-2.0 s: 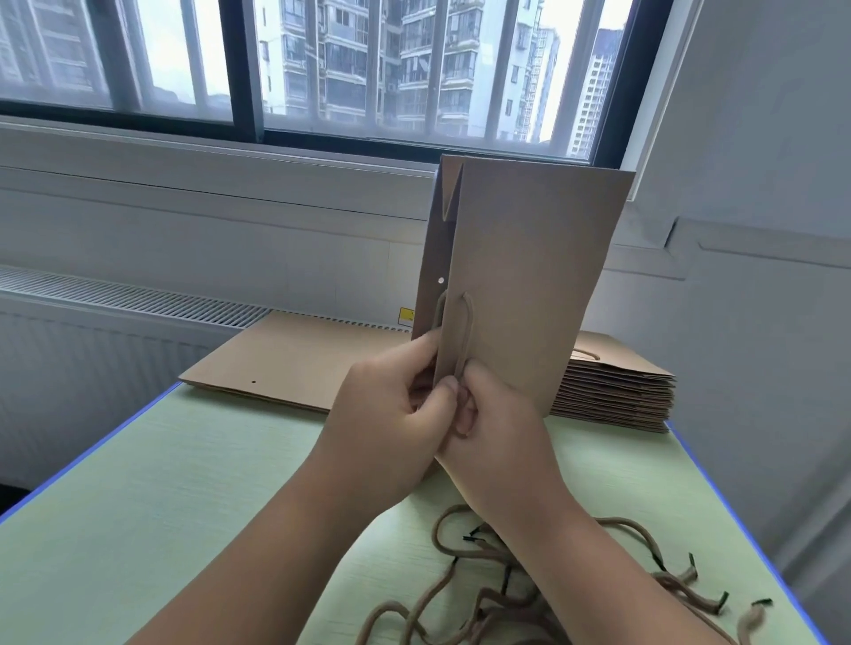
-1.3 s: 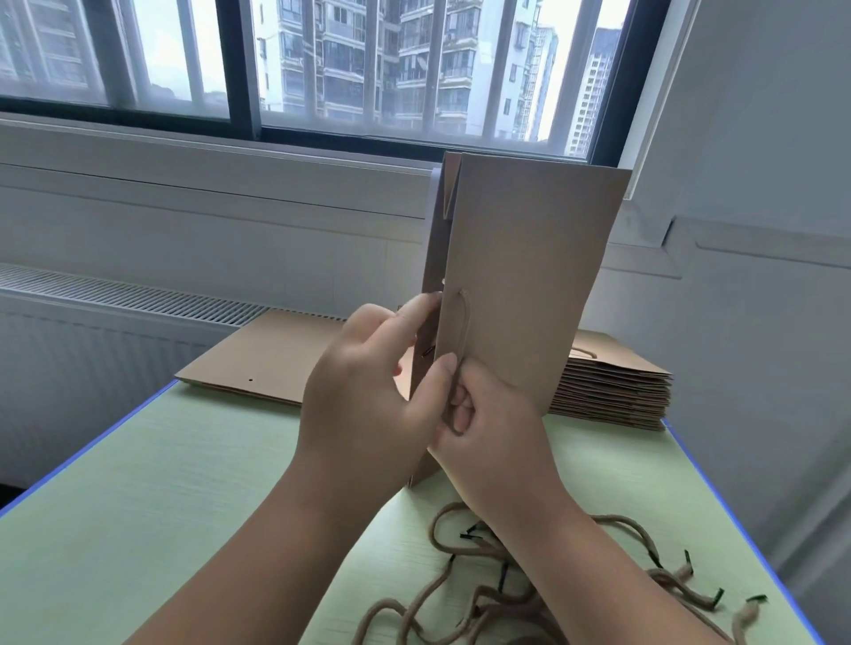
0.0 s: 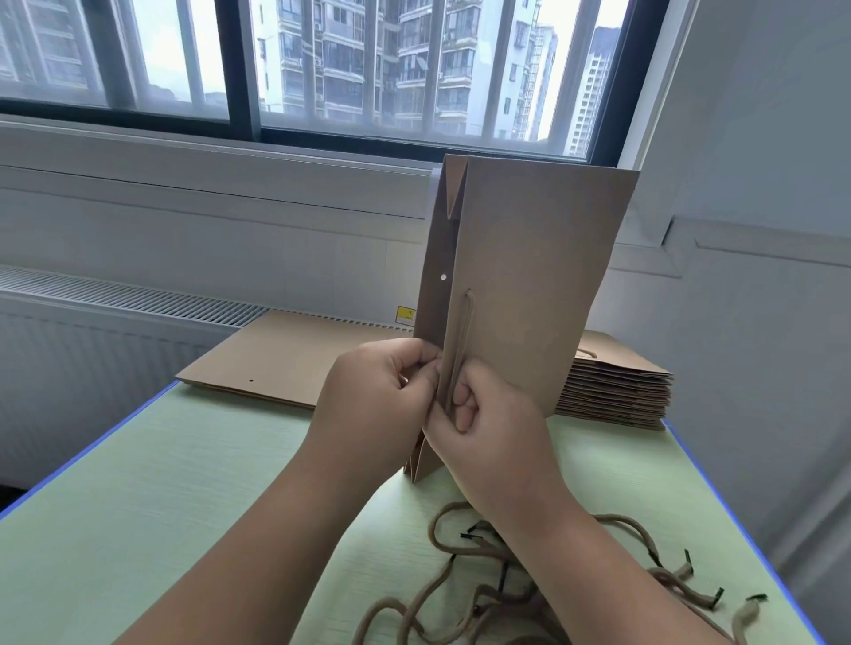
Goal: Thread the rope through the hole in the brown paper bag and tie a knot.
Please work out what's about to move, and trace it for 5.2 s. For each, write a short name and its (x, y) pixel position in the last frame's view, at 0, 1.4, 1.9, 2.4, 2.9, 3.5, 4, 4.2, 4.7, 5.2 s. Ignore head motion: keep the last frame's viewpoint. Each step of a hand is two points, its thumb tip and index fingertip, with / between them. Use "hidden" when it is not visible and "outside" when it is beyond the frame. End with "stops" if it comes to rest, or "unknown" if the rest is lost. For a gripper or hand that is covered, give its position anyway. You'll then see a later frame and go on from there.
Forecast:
brown paper bag: (521, 295) (521, 368) (490, 300) (493, 301) (507, 292) (509, 288) (482, 262) (482, 254) (491, 253) (490, 255)
brown rope with black tips: (440, 523) (440, 523) (440, 523) (432, 534) (489, 482) (495, 443) (468, 439) (473, 440) (476, 446) (484, 450)
left hand: (437, 362)/(455, 377) (355, 357)/(426, 337) (389, 353)/(418, 350) (388, 336)/(398, 312) (385, 320)/(388, 327) (405, 316)/(404, 313) (414, 311)/(438, 268) (417, 314)/(444, 270) (404, 317)/(451, 279) (428, 303)/(462, 301)
right hand: (426, 397)/(466, 413) (645, 319)/(644, 310) (566, 368)/(554, 354) (430, 491)/(465, 509) (450, 406)/(435, 393) (445, 329)/(438, 318) (441, 301)/(433, 296) (445, 294)/(440, 296) (443, 297)/(439, 310) (450, 301)/(447, 308)

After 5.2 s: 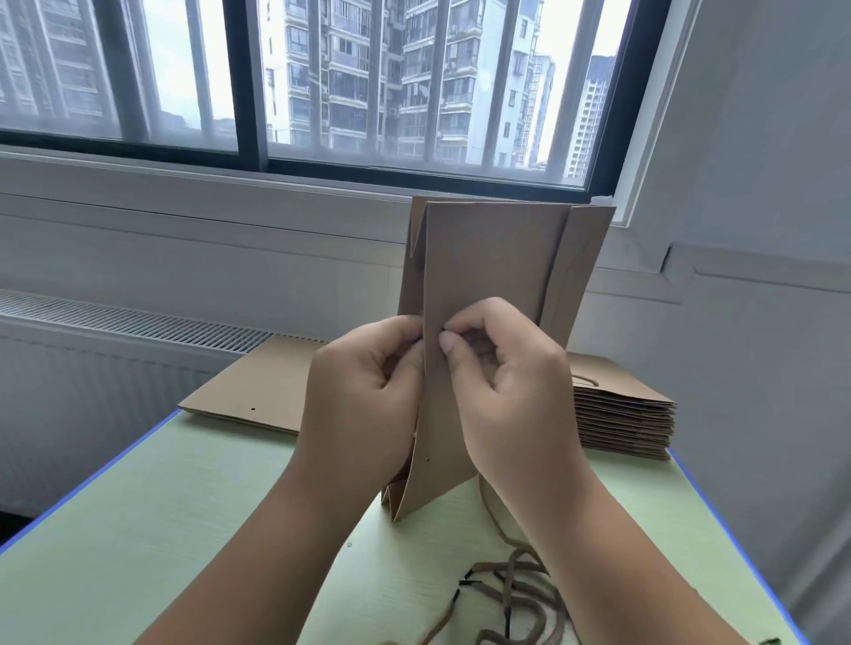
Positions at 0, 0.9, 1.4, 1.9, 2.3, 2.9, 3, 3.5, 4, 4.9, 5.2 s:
brown paper bag: (489, 293) (483, 308) (474, 340) (457, 340) (489, 336) (485, 338) (485, 339) (492, 341) (497, 343) stops
brown rope with black tips: (484, 492) (456, 349) (440, 389) (434, 403) (431, 389) (429, 381) (429, 382) (437, 384) (476, 385) (451, 379) (454, 377)
left hand: (429, 338)/(462, 338) (420, 343)/(437, 375) (410, 398)/(416, 425) (396, 411)/(401, 439) (400, 434)/(430, 450) (395, 443)/(444, 464) (397, 441)/(446, 466) (402, 441)/(428, 471) (404, 453)/(407, 470) (413, 378)/(422, 401) (421, 379)/(432, 388)
right hand: (450, 337)/(447, 344) (454, 355)/(456, 358) (442, 411)/(435, 426) (455, 519)/(459, 521) (447, 483)/(433, 497) (440, 449)/(453, 465) (435, 450)/(449, 466) (428, 458)/(447, 469) (416, 451)/(471, 459) (428, 452)/(466, 464) (425, 453)/(464, 464)

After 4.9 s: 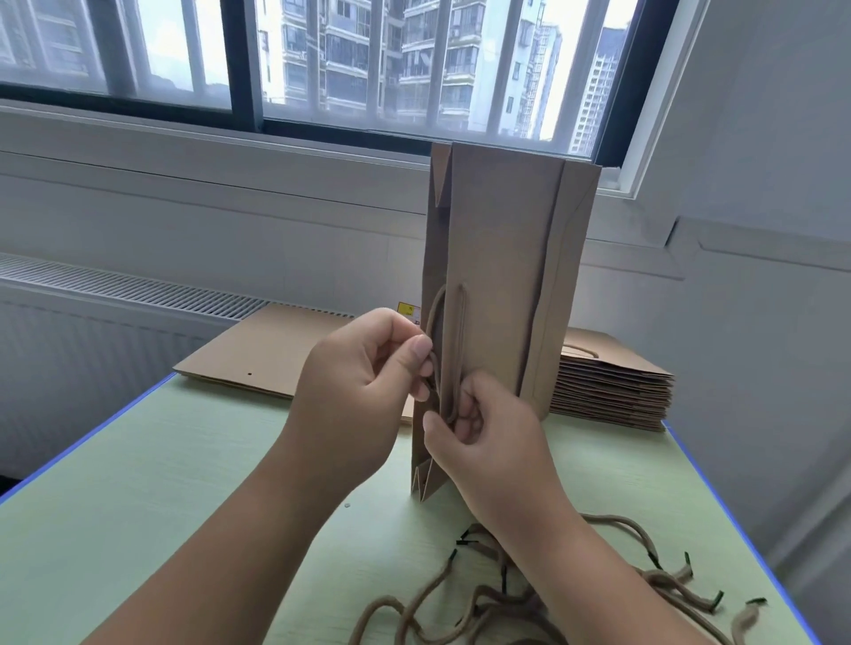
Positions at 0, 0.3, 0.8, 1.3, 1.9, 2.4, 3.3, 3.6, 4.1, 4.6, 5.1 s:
brown paper bag: (503, 303) (506, 303) (520, 302) (530, 301) (517, 292) (631, 288) (556, 323) (550, 328) (547, 333) stops
brown rope with black tips: hidden hidden hidden hidden hidden hidden (563, 324) (559, 335) (552, 344) (547, 358) (550, 353)
brown rope with black tips: (456, 339) (459, 337) (468, 334) (470, 338) (458, 301) hidden hidden hidden hidden hidden hidden
left hand: (416, 340)/(425, 362) (424, 340)/(435, 349) (452, 357)/(465, 328) (472, 395)/(469, 364) (429, 347)/(444, 365) (555, 185)/(515, 226) (494, 319)/(510, 311) (484, 338)/(497, 328) (518, 376)/(522, 329) (522, 401)/(519, 345) (529, 399)/(520, 341)
right hand: (429, 416)/(468, 427) (426, 417)/(466, 427) (426, 415)/(469, 425) (433, 415)/(469, 428) (535, 329)/(529, 307) (663, 244)/(658, 186) (607, 339)/(591, 337) (594, 355)/(583, 335) (568, 378)/(555, 346) (569, 402)/(551, 358) (574, 395)/(553, 355)

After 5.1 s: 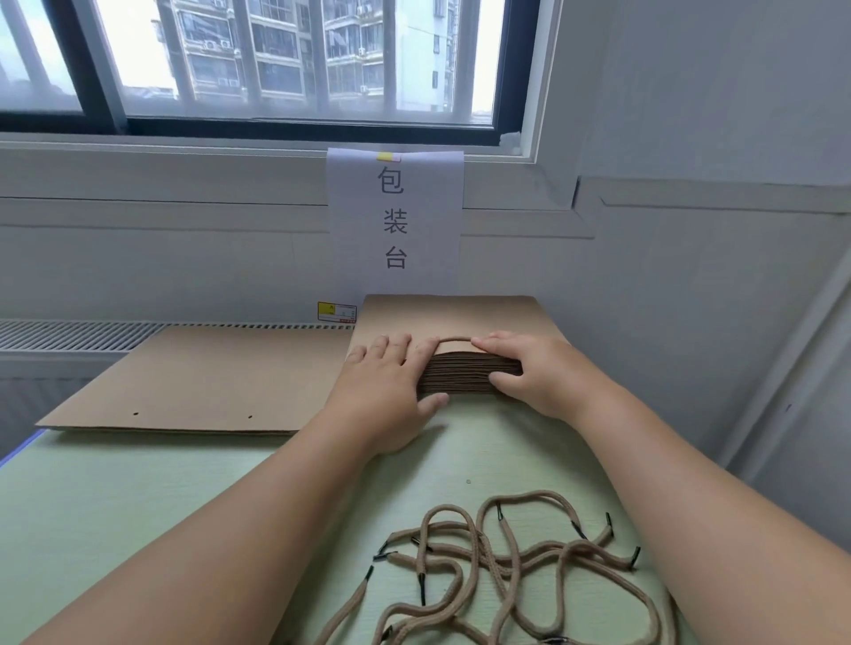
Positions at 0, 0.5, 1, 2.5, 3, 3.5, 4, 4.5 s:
brown paper bag: (213, 376) (213, 376) (213, 376) (116, 412) (98, 402) (129, 276) (57, 186) (95, 172)
brown rope with black tips: (455, 338) (416, 333) stops
left hand: (449, 386)/(435, 327) (359, 351)/(356, 315) (293, 423)/(297, 390) (264, 428)/(249, 478) (288, 417)/(290, 439) (176, 334)/(188, 352) (133, 317)/(156, 349) (151, 317)/(172, 340)
right hand: (494, 373)/(471, 335) (445, 346)/(430, 320) (327, 485)/(324, 473) (326, 453)/(298, 438) (326, 416)/(339, 429) (274, 461)/(278, 453) outside/(275, 635) (343, 396)/(309, 385)

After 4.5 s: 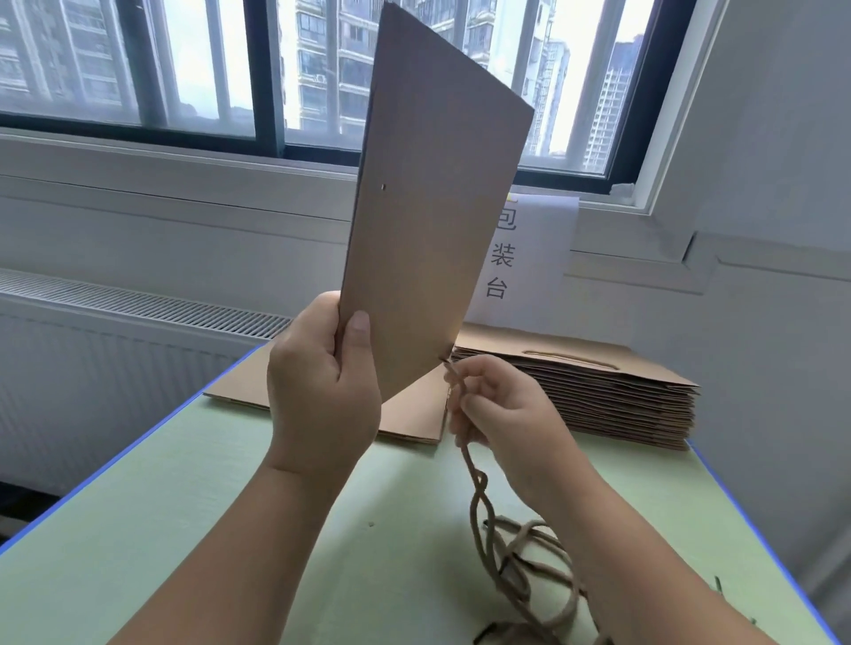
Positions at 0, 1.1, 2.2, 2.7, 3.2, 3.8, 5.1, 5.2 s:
brown paper bag: (425, 213) (491, 329) (473, 327) (487, 326) (492, 328) (491, 322) (483, 324) (471, 325)
brown rope with black tips: (472, 465) (578, 403) (440, 301) (420, 309) (424, 307) (428, 309) (497, 399) (468, 312)
left hand: (349, 314)/(361, 334) (416, 341)/(359, 244) (406, 332)/(406, 298) (412, 339)/(418, 296) (420, 341)/(430, 306) (387, 324)/(438, 309) (416, 341)/(429, 361) (412, 342)/(423, 360)
right hand: (467, 406)/(444, 391) (590, 300)/(566, 303) (435, 306)/(422, 300) (432, 307)/(425, 303) (437, 310)/(437, 314) (437, 309)/(424, 306) (476, 316)/(458, 331) (471, 313)/(448, 321)

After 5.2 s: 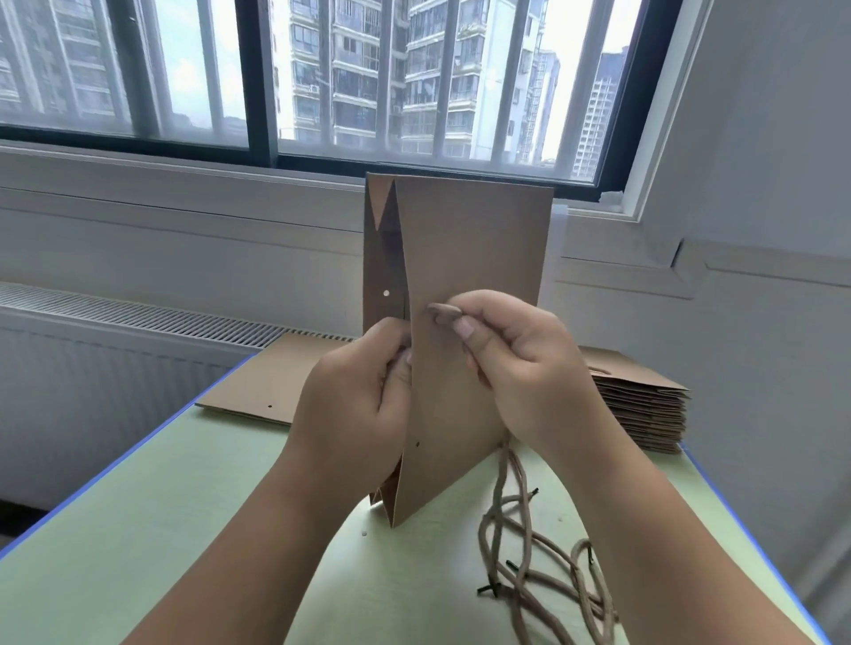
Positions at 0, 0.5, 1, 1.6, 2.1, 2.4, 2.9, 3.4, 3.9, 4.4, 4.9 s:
brown paper bag: (459, 332) (487, 322) (479, 322) (483, 328) (487, 326) (494, 325) (508, 325) (530, 326) (526, 324) (510, 318) (510, 324)
brown rope with black tips: (459, 319) (449, 402) (446, 403) (492, 368) (485, 371) (483, 371) (484, 374) (492, 383) (508, 373) (515, 358) (526, 370)
left hand: (403, 349)/(415, 367) (412, 386)/(421, 408) (407, 403)/(414, 421) (413, 406)/(439, 420) (407, 421)/(445, 434) (409, 425)/(448, 444) (415, 440)/(454, 440) (422, 444)/(412, 464) (423, 441)/(430, 463) (441, 431)/(428, 457) (442, 432)/(427, 452)
right hand: (461, 320)/(439, 328) (444, 446)/(445, 474) (451, 518)/(457, 524) (450, 450)/(448, 455) (443, 453)/(444, 463) (432, 447)/(445, 462) (423, 441)/(465, 447) (432, 427)/(486, 437) (446, 416)/(492, 432) (446, 404)/(496, 413) (458, 414)/(496, 419)

